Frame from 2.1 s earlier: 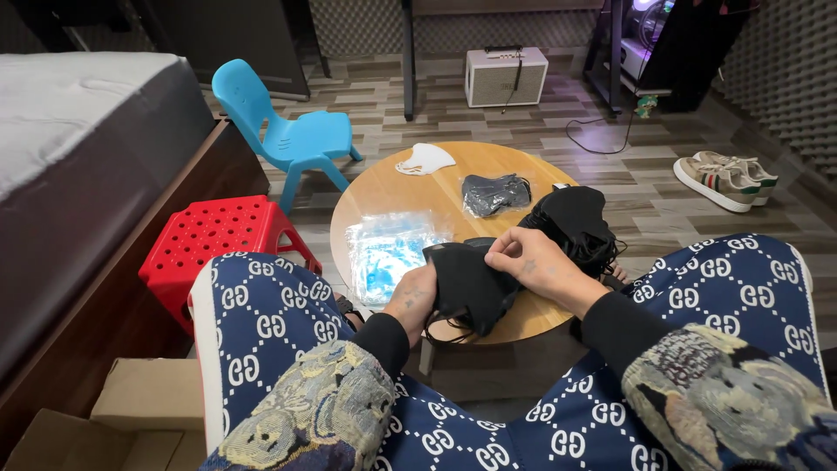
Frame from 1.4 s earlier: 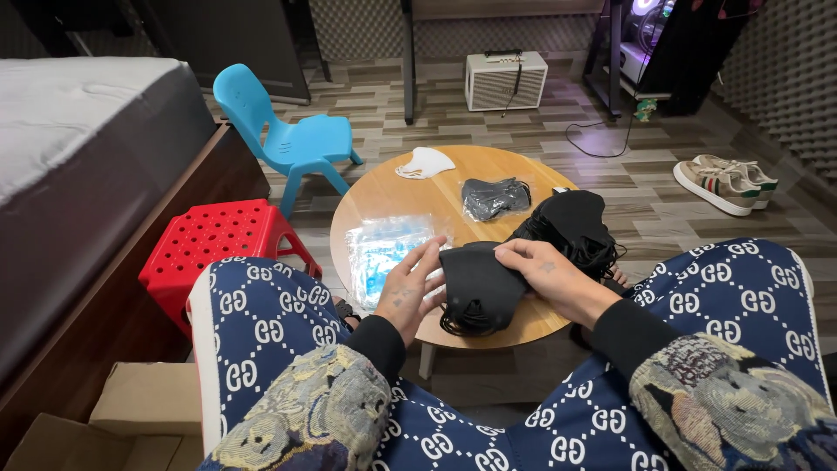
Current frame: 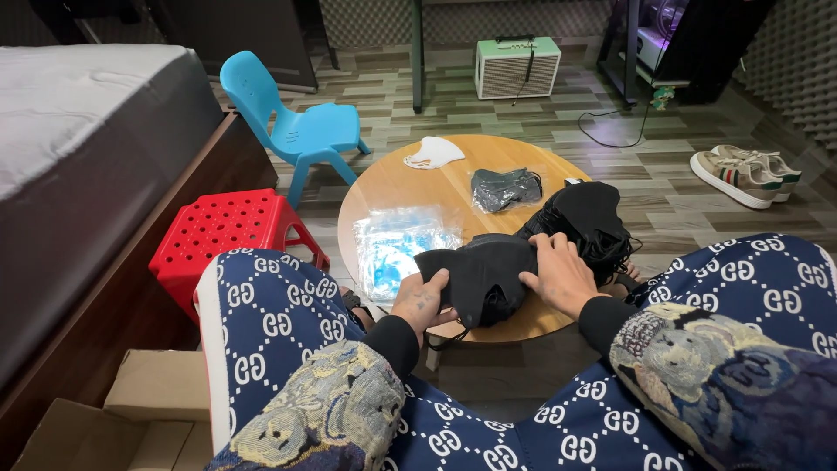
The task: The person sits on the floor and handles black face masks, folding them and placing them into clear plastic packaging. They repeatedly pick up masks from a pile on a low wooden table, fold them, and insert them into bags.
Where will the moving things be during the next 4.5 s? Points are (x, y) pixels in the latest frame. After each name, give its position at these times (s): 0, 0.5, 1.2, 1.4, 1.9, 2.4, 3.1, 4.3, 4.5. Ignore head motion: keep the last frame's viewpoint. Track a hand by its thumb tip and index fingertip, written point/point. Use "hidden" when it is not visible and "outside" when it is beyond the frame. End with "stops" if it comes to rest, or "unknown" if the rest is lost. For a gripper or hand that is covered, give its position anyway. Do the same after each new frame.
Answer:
stack of black face masks: (471, 281) (469, 284) (466, 279) (449, 269) (469, 285) (481, 287) (490, 287) (468, 283) (468, 283)
black face mask: (504, 243) (512, 250) (556, 262) (499, 283) (487, 281) (488, 285) hidden hidden hidden
left hand: (449, 265)/(440, 276) (447, 268)/(441, 277) (443, 253)/(438, 264) (456, 250)/(452, 262) (479, 271)/(478, 271) (470, 253)/(478, 269) (447, 240)/(464, 239) (442, 267)/(432, 277) (442, 266)/(435, 276)
right hand: (526, 275)/(534, 244) (534, 263)/(543, 250) (580, 234)/(577, 237) (527, 259)/(520, 261) (505, 263)/(510, 259) (507, 256)/(507, 253) (509, 252)/(495, 266) (513, 275)/(513, 270) (514, 280)/(515, 270)

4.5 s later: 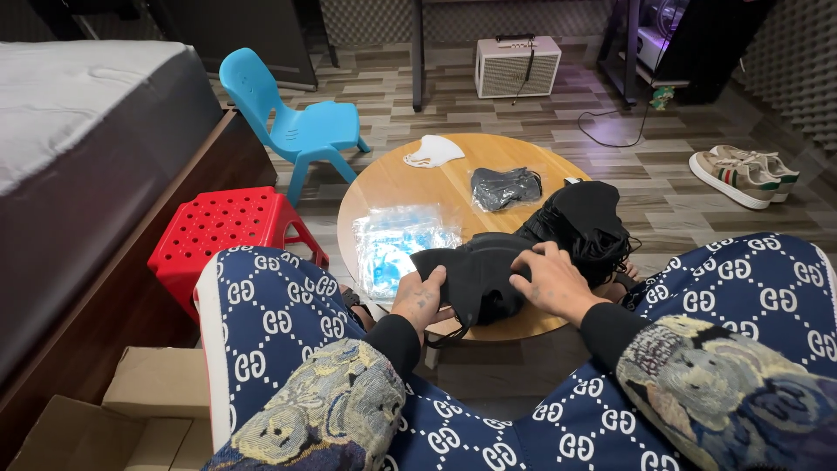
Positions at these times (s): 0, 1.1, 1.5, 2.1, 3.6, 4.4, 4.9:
stack of black face masks: (468, 281) (467, 275) (453, 276) (482, 283) (487, 278) (464, 280) (466, 280)
black face mask: (504, 243) (549, 241) (485, 288) (487, 279) hidden hidden hidden
left hand: (442, 264)/(435, 274) (446, 252)/(441, 265) (468, 251)/(461, 262) (454, 226)/(472, 257) (484, 252)/(489, 267) (444, 262)/(435, 273) (444, 265)/(436, 274)
right hand: (514, 279)/(514, 269) (574, 214)/(571, 211) (503, 260)/(499, 263) (507, 255)/(510, 254) (504, 237)/(501, 259) (508, 284)/(508, 279) (515, 281)/(517, 280)

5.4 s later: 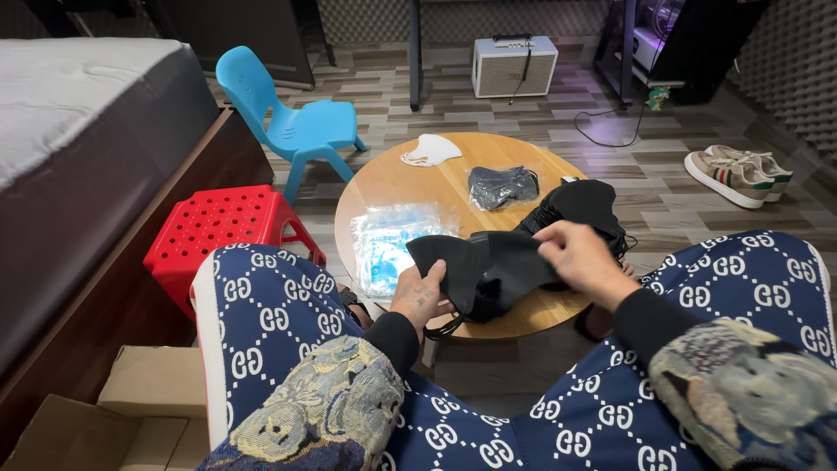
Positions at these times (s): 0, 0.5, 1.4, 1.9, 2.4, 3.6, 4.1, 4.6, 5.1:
stack of black face masks: (460, 275) (452, 265) (477, 281) (489, 279) (487, 277) (466, 279) (467, 280) (464, 271) (458, 272)
black face mask: (515, 262) (499, 282) (487, 278) hidden hidden hidden hidden hidden hidden
black face mask: hidden hidden hidden hidden hidden (501, 243) (501, 244) (547, 255) (487, 280)
left hand: (446, 255)/(438, 267) (469, 252)/(467, 268) (475, 243)/(475, 268) (448, 233)/(460, 230) (456, 229)/(475, 237) (448, 259)/(441, 272) (445, 261)/(439, 273) (449, 243)/(443, 257) (480, 249)/(475, 264)
right hand: (541, 247)/(538, 237) (517, 253)/(506, 254) (502, 251)/(502, 248) (510, 247)/(495, 261) (503, 243)/(492, 258) (508, 284)/(508, 274) (517, 284)/(521, 262) (566, 237)/(561, 233) (500, 259)/(491, 256)

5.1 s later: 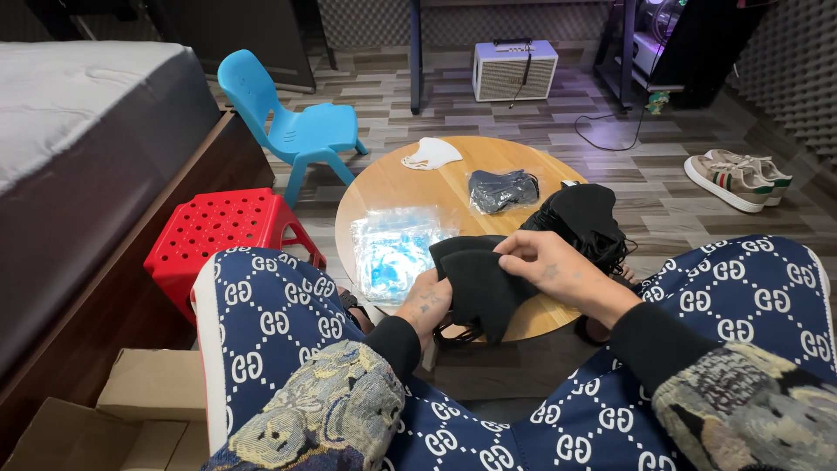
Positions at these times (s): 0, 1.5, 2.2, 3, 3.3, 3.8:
stack of black face masks: (458, 277) (489, 285) (463, 281) (461, 281) (462, 282) (459, 275)
black face mask: hidden hidden (499, 247) (499, 247) (499, 247) (536, 242)
left hand: (481, 254)/(475, 269) (449, 239)/(463, 237) (442, 264)/(436, 277) (439, 263)/(432, 274) (440, 265)/(432, 276) (438, 259)/(446, 264)
right hand: (500, 264)/(491, 261) (500, 247)/(487, 266) (507, 265)/(506, 263) (514, 283)/(512, 276) (513, 282)/(515, 279) (564, 234)/(559, 227)

